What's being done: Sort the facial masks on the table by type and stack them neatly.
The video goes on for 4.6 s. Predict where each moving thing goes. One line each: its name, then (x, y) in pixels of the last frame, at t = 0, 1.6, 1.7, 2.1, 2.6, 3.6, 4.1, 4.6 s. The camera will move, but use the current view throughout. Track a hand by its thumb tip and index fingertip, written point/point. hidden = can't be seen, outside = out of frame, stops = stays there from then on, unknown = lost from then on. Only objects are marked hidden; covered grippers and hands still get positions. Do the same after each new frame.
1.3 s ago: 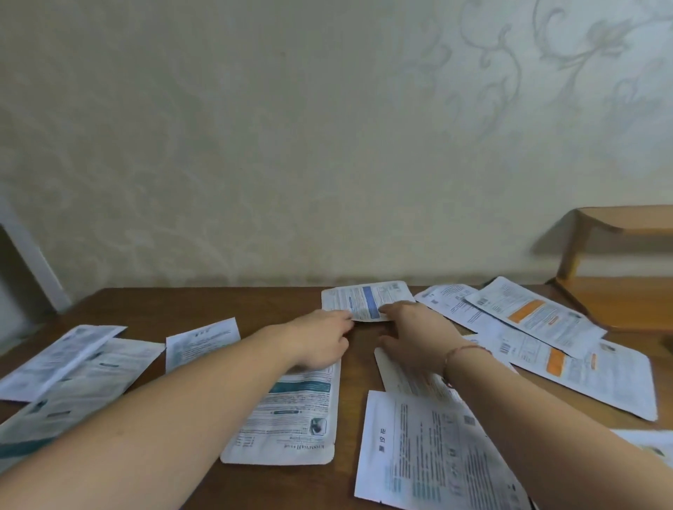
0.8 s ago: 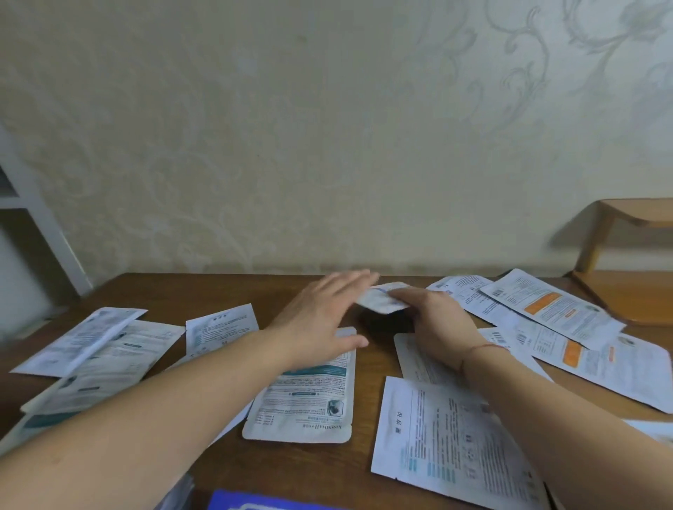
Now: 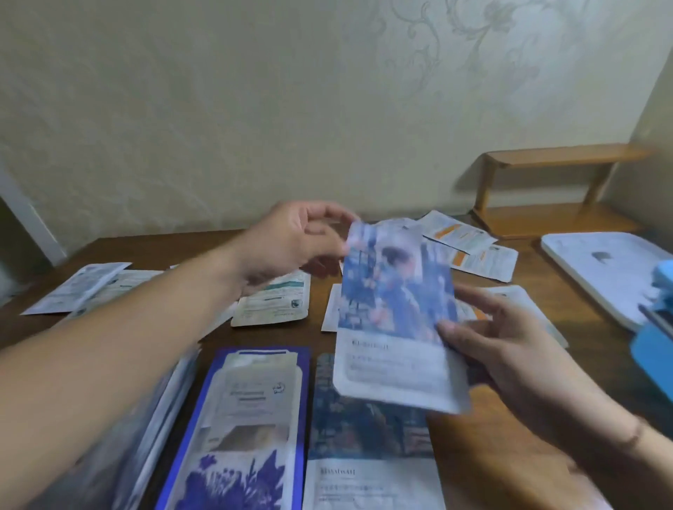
blue illustrated mask packet: (400, 315) (355, 406) stops
green illustrated mask packet: (65, 349) (65, 349) (64, 356) (62, 383) (39, 477) (171, 353) (528, 414) (503, 437)
left hand: (349, 251)/(357, 228) (189, 285)/(197, 266) (129, 324)/(131, 301) (20, 446)/(41, 367) outside outside (412, 364)/(421, 334) (483, 463)/(458, 358)

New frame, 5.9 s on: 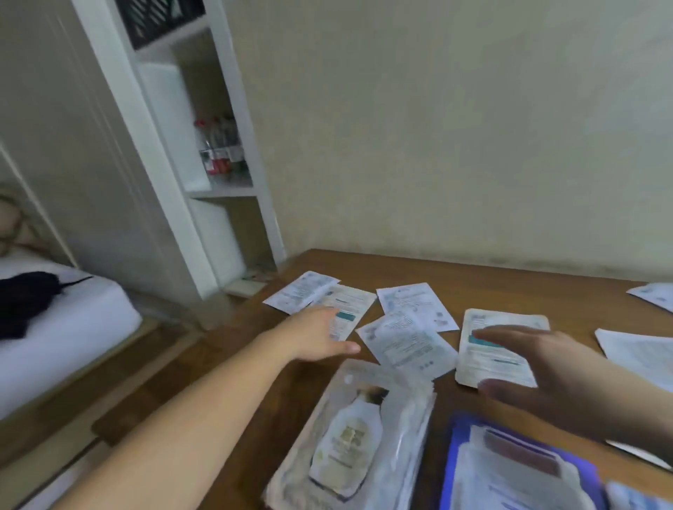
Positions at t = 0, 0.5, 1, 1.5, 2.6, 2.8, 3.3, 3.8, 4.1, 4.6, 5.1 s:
green illustrated mask packet: (342, 310) (341, 322) (340, 322) (350, 315) (460, 355) (657, 407) outside outside outside outside outside
green illustrated mask packet: (500, 347) (500, 347) (500, 347) (500, 347) (500, 347) (500, 347) (500, 347) (500, 347) (500, 347) (500, 347) (513, 358)
left hand: (362, 345)/(339, 310) (344, 346)/(331, 315) (341, 347)/(322, 318) (318, 366)/(319, 315) (459, 280)/(459, 280) (652, 328)/(629, 311) outside outside outside (652, 413)/(623, 365) (509, 404)/(503, 369)
right hand: (469, 386)/(459, 322) (362, 332)/(360, 314) (336, 293)/(338, 301) (348, 289)/(343, 294) (495, 314)/(477, 317) outside unknown

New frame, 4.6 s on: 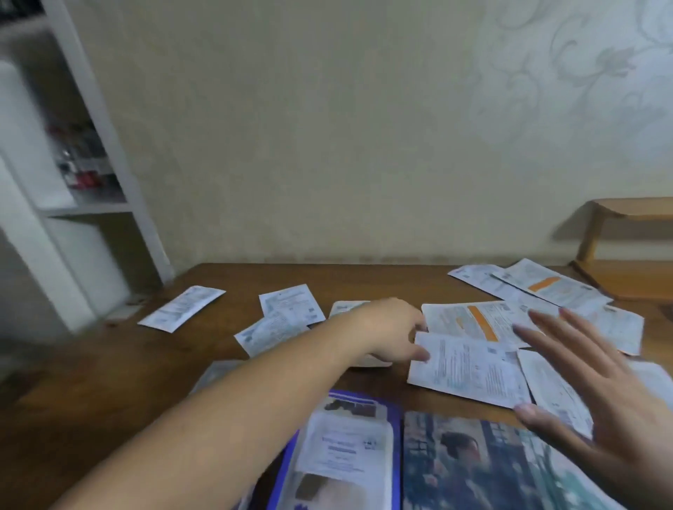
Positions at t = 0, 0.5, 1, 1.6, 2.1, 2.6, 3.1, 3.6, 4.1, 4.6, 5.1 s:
green illustrated mask packet: (349, 311) (360, 335) (356, 287) outside outside outside outside outside stops
orange illustrated mask packet: (563, 389) (563, 389) (563, 389) (563, 389) (563, 389) (563, 389) (563, 389) (596, 396) (582, 387) (514, 297) (349, 305)
left hand: (432, 355)/(424, 325) (353, 372)/(355, 346) (333, 225)/(337, 238) (585, 360)/(589, 353) (585, 433)/(586, 425) (590, 451)/(582, 436) (588, 453)/(579, 437) (574, 394)/(559, 358) (569, 370)/(562, 353) (479, 298)/(484, 291) (302, 361)/(328, 305)
right hand: (511, 410)/(502, 322) (374, 374)/(372, 324) (388, 313)/(386, 305) outside outside outside outside outside outside (568, 315)/(586, 302) (350, 303)/(336, 292)

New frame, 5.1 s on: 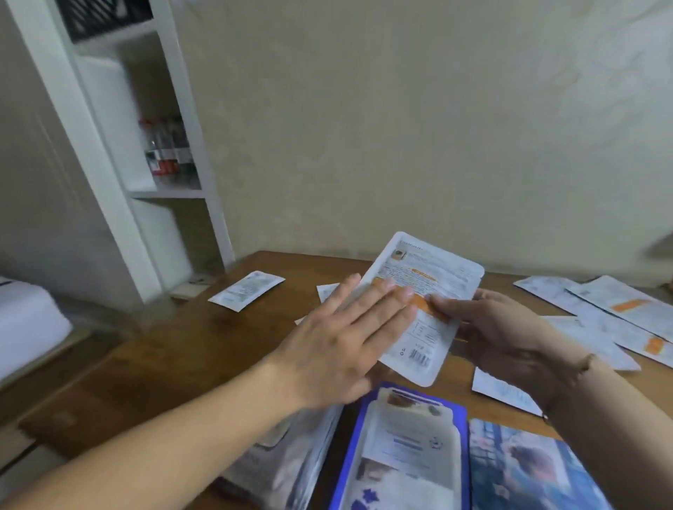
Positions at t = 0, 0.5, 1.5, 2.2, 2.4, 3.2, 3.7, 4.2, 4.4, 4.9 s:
orange illustrated mask packet: (419, 305) (239, 266) (202, 403) (202, 407) (204, 422) stops
orange illustrated mask packet: (594, 342) (594, 342) (594, 342) (594, 342) (594, 342) (594, 342) (564, 339) (570, 265) (576, 294) (519, 257)
left hand: (375, 355)/(405, 303) (224, 293)/(228, 270) (153, 430)/(155, 405) (223, 363)/(227, 337) (313, 321)/(312, 297) (430, 325)/(430, 299) (545, 349)/(517, 305) (529, 264)/(534, 254) (514, 270)/(528, 269) (503, 264)/(500, 273)
right hand: (430, 303)/(411, 291) (316, 234)/(319, 220) (212, 372)/(210, 346) (313, 294)/(319, 290) (363, 308)/(369, 313) (516, 319)/(517, 306) (588, 359)/(611, 343) outside/(644, 314) (662, 285)/(583, 308) (544, 281)/(538, 253)

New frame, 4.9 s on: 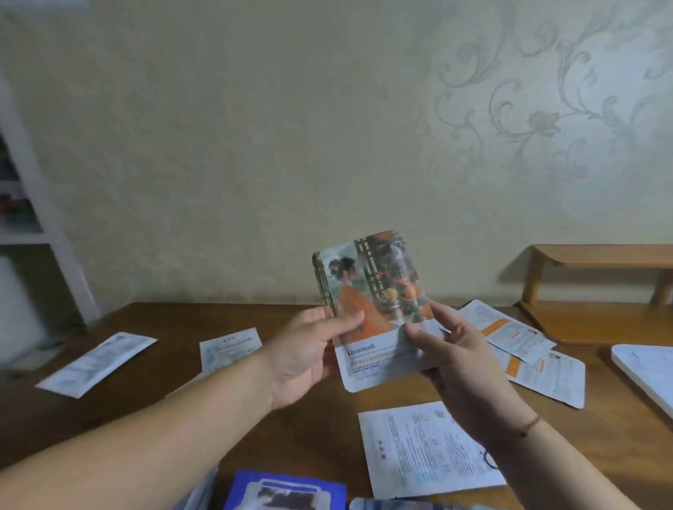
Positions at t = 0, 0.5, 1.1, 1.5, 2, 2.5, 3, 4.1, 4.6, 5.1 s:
orange illustrated mask packet: (379, 310) (109, 351) outside outside outside stops
orange illustrated mask packet: (505, 330) (505, 330) (505, 330) (505, 330) (505, 330) (505, 330) (505, 330) (484, 325) (442, 362) (22, 479)
left hand: (366, 317)/(370, 322) (123, 376)/(138, 362) outside outside outside (415, 370)/(404, 335) (491, 379)/(481, 337) (476, 335)/(476, 342) (411, 304)/(421, 318) (61, 376)/(78, 384)
right hand: (406, 331)/(400, 301) (204, 294)/(196, 290) (45, 469)/(49, 457) (39, 483)/(74, 461) (90, 414)/(109, 407) (461, 357)/(464, 343) (526, 363)/(523, 368) (566, 325)/(575, 301) (462, 366)/(459, 346) (75, 369)/(75, 374)

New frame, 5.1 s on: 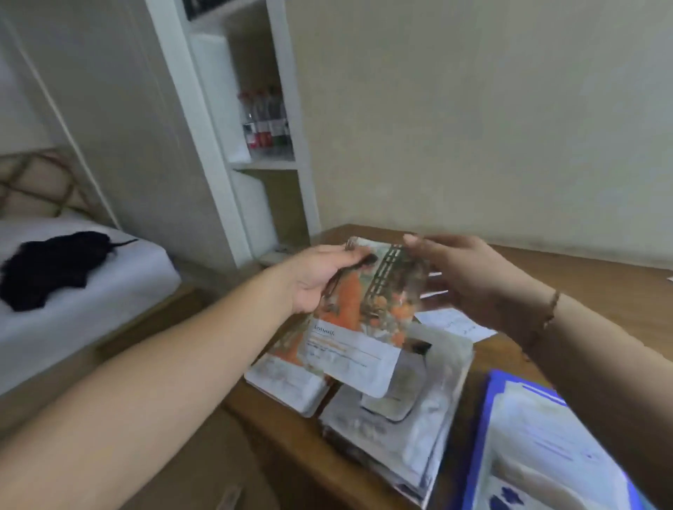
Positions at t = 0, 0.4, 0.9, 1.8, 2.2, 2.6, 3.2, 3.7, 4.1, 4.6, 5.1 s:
orange illustrated mask packet: (363, 313) (293, 317) (297, 349) (295, 357) (293, 341) hidden hidden hidden hidden hidden hidden
left hand: (369, 255)/(376, 263) (256, 336)/(263, 328) (271, 377)/(263, 340) (284, 406)/(286, 361) (435, 321)/(430, 296) outside outside outside outside outside outside
right hand: (401, 246)/(396, 252) (326, 273)/(323, 273) (330, 314)/(331, 311) (327, 322)/(332, 317) (448, 272)/(446, 267) outside outside outside outside outside outside

